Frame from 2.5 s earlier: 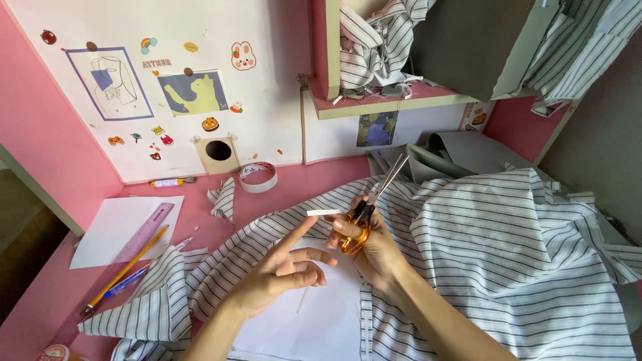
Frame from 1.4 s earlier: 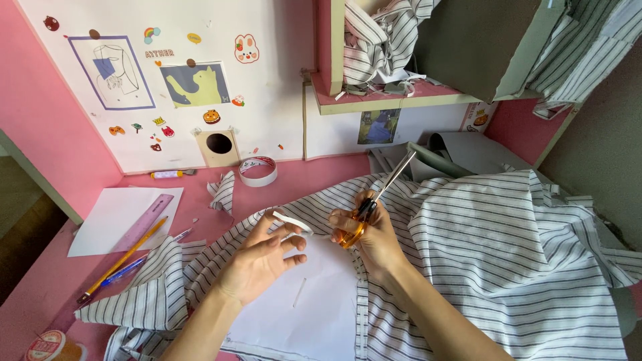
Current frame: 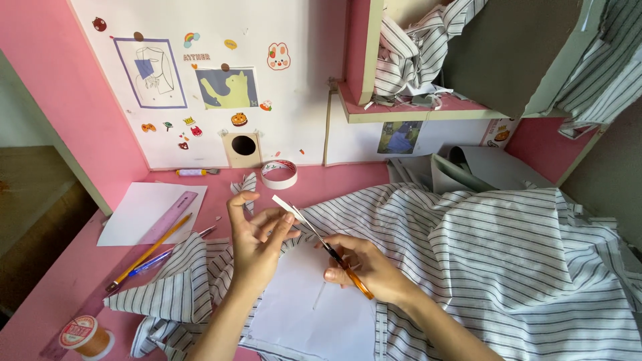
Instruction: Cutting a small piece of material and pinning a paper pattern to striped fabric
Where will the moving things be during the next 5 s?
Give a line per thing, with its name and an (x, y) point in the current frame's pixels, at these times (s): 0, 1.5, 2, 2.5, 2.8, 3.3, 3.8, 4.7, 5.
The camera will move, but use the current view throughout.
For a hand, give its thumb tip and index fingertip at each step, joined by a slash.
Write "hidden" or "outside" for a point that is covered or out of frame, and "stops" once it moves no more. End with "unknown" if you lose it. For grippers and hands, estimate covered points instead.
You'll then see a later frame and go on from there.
narrow white tape strip: (287, 208) (294, 210) (292, 209) (290, 214) (287, 213) (283, 210) (295, 216) (300, 219) (300, 219)
left hand: (289, 218)/(261, 202) (294, 223)/(264, 219) (293, 221)/(268, 216) (283, 213)/(285, 212) (280, 212)/(280, 211) (275, 209)/(275, 206) (288, 215)/(288, 214) (298, 218)/(296, 218) (296, 217)/(293, 217)
right hand: (322, 273)/(315, 251) (317, 279)/(313, 252) (315, 280)/(313, 250) (312, 279)/(312, 254) (317, 276)/(307, 254) (321, 279)/(310, 264) (324, 273)/(310, 257) (318, 274)/(309, 250) (318, 272)/(312, 256)

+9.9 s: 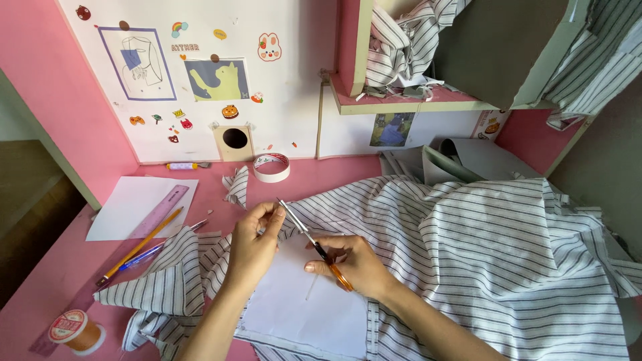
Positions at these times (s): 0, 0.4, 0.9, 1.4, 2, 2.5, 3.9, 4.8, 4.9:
orange-handled scissors: (315, 244) (315, 244) (335, 227) (337, 240) (376, 211) stops
narrow white tape strip: (291, 216) (290, 216) (274, 193) (273, 179) (271, 163) (241, 162) (331, 184) (309, 174) (297, 185)
narrow white tape strip: hidden hidden (252, 217) hidden hidden (274, 208) (317, 239) (329, 229) (320, 227)
left hand: (282, 209)/(285, 216) (282, 211)/(282, 216) (271, 205)/(264, 196) (299, 234)/(317, 212) (283, 235)/(267, 181) (283, 239)/(239, 178) (314, 250)/(324, 195) (319, 237)/(302, 189) (318, 238)/(295, 189)
right hand: (305, 269)/(305, 252) (305, 271)/(306, 251) (343, 249)/(333, 221) (342, 240)/(332, 228) (383, 217)/(385, 207) (358, 231)/(351, 217) (327, 247)/(310, 237) (336, 232)/(318, 235) (338, 231)/(320, 236)

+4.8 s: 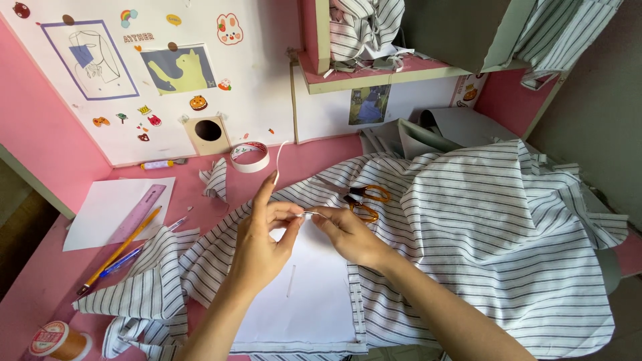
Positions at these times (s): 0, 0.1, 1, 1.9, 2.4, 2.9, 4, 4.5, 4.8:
white paper pattern pinned to striped fabric piece: (292, 282) (292, 282) (291, 282) (293, 285) (290, 249) (284, 261) (275, 279) stops
narrow white tape strip: (279, 157) (267, 171) (227, 151) (254, 154) (221, 161) (248, 167) (276, 194) (297, 205) (296, 211)
narrow white tape strip: (306, 213) (297, 211) (294, 213) (302, 215) (321, 180) (318, 192) hidden hidden hidden
left hand: (297, 221)/(273, 175) (295, 222)/(265, 175) (291, 222)/(224, 169) (276, 223)/(245, 163) (247, 207)/(213, 169) (255, 204)/(242, 175) (292, 227)/(271, 202) (299, 218)/(291, 209) (300, 217)/(281, 215)
right hand: (314, 214)/(297, 219) (316, 213)/(299, 220) (314, 218)/(296, 222) (309, 222)/(299, 226) (342, 201)/(338, 205) (320, 203)/(316, 212) (312, 221)/(302, 229) (309, 219)/(302, 228) (305, 222)/(304, 238)

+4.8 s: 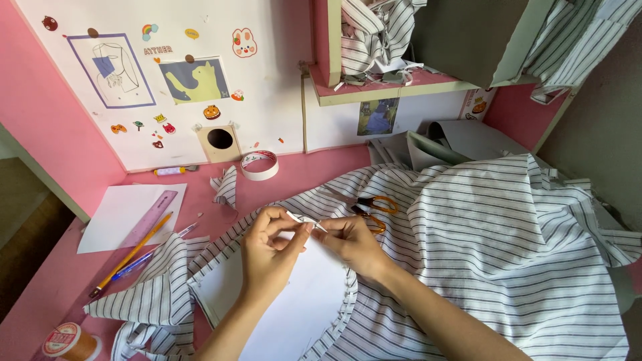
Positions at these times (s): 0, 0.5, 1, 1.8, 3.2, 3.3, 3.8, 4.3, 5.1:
white paper pattern pinned to striped fabric piece: (282, 289) (283, 291) (282, 291) (285, 286) (286, 288) (285, 288) (284, 287) (283, 290) (299, 280)
left hand: (309, 226)/(291, 224) (311, 234)/(299, 226) (310, 231)/(297, 224) (296, 218)/(293, 221) (308, 228)/(303, 226) (312, 228)/(301, 225) (308, 225)/(290, 217) (300, 221)/(302, 220) (233, 208)/(230, 193)
right hand: (313, 232)/(312, 247) (315, 236)/(306, 235) (315, 233)/(302, 240) (328, 233)/(314, 229) (314, 228)/(303, 225) (314, 228)/(300, 221) (314, 229)/(299, 220) (315, 230)/(301, 223) (363, 210)/(361, 203)

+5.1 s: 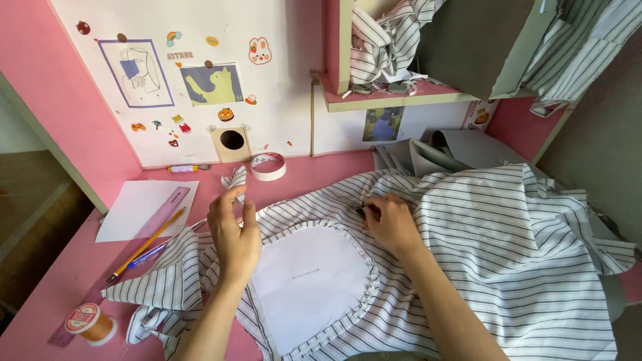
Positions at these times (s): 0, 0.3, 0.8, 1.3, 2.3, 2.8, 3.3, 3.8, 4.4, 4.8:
orange-handled scissors: (363, 210) (366, 205) (368, 176) (357, 196) (365, 192) (372, 189) (373, 196) (348, 200) (338, 218) (338, 221)
roll of white tape: (268, 166) (268, 166) (267, 170) (333, 216) (343, 213) (342, 194) (354, 193) (304, 191) (288, 210) (289, 213)
left hand: (247, 202)/(244, 188) (270, 195)/(265, 181) (262, 183)/(259, 179) (321, 215)/(330, 209) (321, 218)/(322, 204) (289, 194)/(289, 191) (308, 217)/(292, 168) (310, 205)/(294, 182) (289, 220)/(292, 195) (291, 224)/(294, 191)
right hand: (367, 210)/(366, 204) (372, 220)/(367, 202) (370, 198)/(385, 174) (347, 220)/(351, 185) (350, 207)/(356, 192) (354, 198)/(359, 199) (355, 205)/(358, 209) (331, 213)/(342, 199) (356, 235)/(338, 207) (357, 231)/(340, 212)

